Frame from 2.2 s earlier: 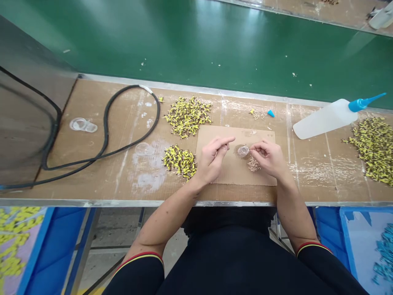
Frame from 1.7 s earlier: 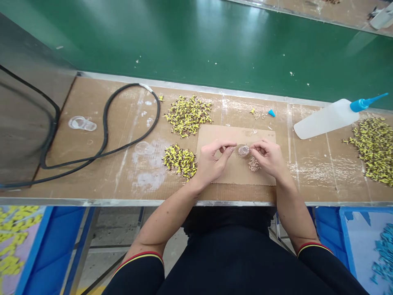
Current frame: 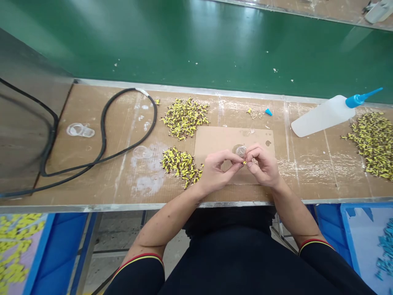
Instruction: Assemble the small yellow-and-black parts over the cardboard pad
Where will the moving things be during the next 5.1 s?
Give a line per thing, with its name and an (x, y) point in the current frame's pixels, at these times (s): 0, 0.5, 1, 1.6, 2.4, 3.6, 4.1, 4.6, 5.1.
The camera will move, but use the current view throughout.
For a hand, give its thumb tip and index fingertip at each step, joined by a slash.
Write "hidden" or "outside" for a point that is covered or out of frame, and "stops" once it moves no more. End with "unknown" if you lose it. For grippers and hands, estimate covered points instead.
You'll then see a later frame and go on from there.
small yellow-and-black part: (244, 162) (243, 161) (242, 161) (244, 163) (239, 164) hidden hidden (209, 157) (209, 157)
pile of yellow-and-black parts: (181, 165) (181, 165) (181, 165) (181, 165) (181, 165) (181, 165) (181, 165) (193, 174) (190, 170)
left hand: (244, 164)/(243, 164) (241, 165)/(243, 168) (242, 165)/(236, 169) (244, 167)/(241, 164) (244, 168)/(231, 164) (211, 162)/(213, 164) (206, 164)/(208, 167) (192, 171)/(191, 159) (202, 179)/(187, 153)
right hand: (246, 163)/(246, 165) (243, 163)/(245, 165) (243, 164)/(243, 165) (246, 163)/(249, 156) (244, 166)/(247, 157) (254, 160)/(253, 163) (257, 160)/(253, 159) stops

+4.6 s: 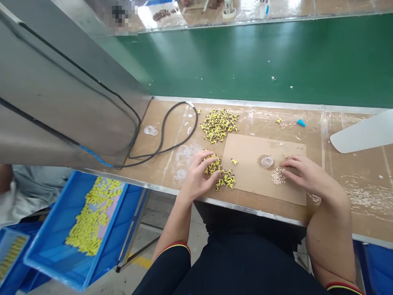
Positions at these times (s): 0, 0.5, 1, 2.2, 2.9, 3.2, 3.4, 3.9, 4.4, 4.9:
pile of yellow-and-black parts: (219, 173) (216, 170) (217, 169) (218, 167) (226, 166) stops
left hand: (219, 170)/(219, 160) (226, 180)/(216, 155) (225, 185)/(219, 160) (228, 183)/(223, 155) (234, 174)/(234, 154) (237, 175)/(239, 156) (238, 176)/(242, 160) (213, 154)/(211, 149) (217, 159)/(214, 147) (217, 159)/(214, 145)
right hand: (282, 171)/(280, 170) (282, 171)/(280, 170) (280, 171)/(282, 159) (280, 175)/(280, 155) (281, 176)/(280, 157) stops

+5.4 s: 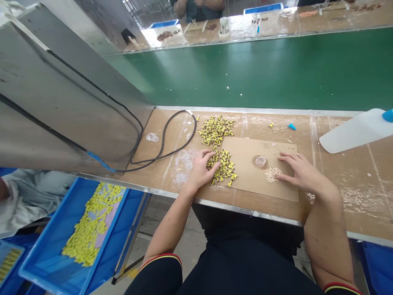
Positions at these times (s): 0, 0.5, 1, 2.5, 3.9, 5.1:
left hand: (219, 163)/(217, 154) (228, 169)/(225, 154) (221, 163)/(219, 150) (202, 159)/(210, 153) (209, 157)/(216, 153) (225, 189)/(224, 158)

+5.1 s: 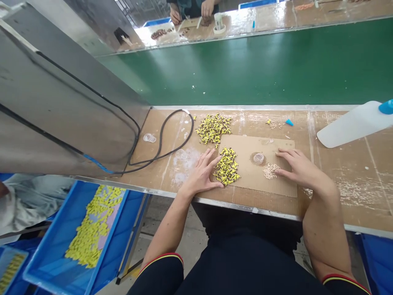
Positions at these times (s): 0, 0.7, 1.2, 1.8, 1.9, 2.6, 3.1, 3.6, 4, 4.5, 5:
pile of yellow-and-black parts: (227, 166) (233, 165) (235, 163) (235, 163) (235, 163) (237, 162) (234, 160) stops
left hand: (224, 187)/(222, 156) (240, 174)/(240, 156) (244, 175)/(245, 159) (244, 184)/(247, 160) (243, 185)/(248, 164) (244, 173)/(247, 159) (229, 161)/(229, 150) (219, 154)/(218, 146) (223, 142)/(221, 124) (221, 131)/(220, 121) (221, 135)/(217, 121)

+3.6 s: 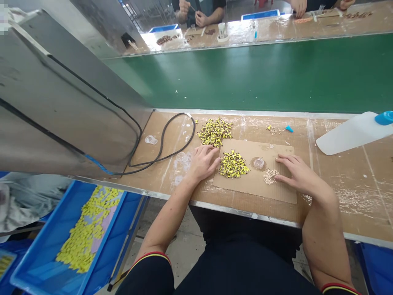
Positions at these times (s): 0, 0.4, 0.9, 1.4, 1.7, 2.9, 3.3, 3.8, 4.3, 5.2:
left hand: (219, 158)/(219, 150) (224, 146)/(222, 128) (221, 135)/(220, 125) (222, 139)/(218, 126) (220, 138)/(219, 126) (226, 152)/(231, 153) (229, 153)/(231, 155) (234, 156)/(235, 157) (234, 154)/(237, 152) (228, 140)/(229, 144)
right hand: (273, 175)/(274, 162) (274, 175)/(273, 162) (273, 175)/(272, 162) (273, 177)/(271, 165) (274, 177)/(271, 164) (279, 164)/(276, 166) (275, 171)/(272, 173) (276, 170)/(275, 174) (279, 168)/(276, 172) (280, 168)/(278, 171)

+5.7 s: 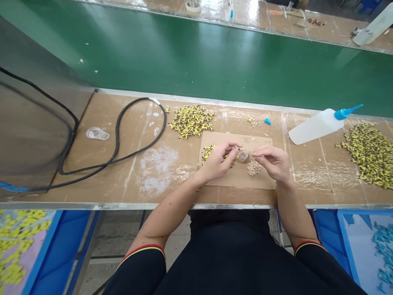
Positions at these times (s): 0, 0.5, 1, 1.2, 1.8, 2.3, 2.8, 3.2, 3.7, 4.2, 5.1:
small yellow-and-black part: (239, 149) (244, 158) (246, 160) (245, 160) (244, 156) (233, 145) (232, 144) (233, 144) (234, 145) (244, 155) (247, 160)
left hand: (239, 150)/(240, 150) (244, 159)/(246, 163) (248, 162)/(247, 166) (245, 161)/(245, 166) (245, 157)/(244, 162) (233, 146)/(234, 140) (233, 146)/(233, 144) (234, 147)/(232, 145) (235, 147)/(231, 146) (242, 156)/(244, 156) (246, 160)/(248, 163)
right hand: (254, 157)/(251, 157) (250, 163)/(251, 163) (246, 163)/(245, 163) (246, 161)/(244, 163) (248, 157)/(247, 160) (249, 154)/(247, 157) (249, 154)/(246, 156) (248, 154)/(246, 156) (249, 153)/(247, 156) (253, 156)/(252, 158) (249, 159)/(248, 161)

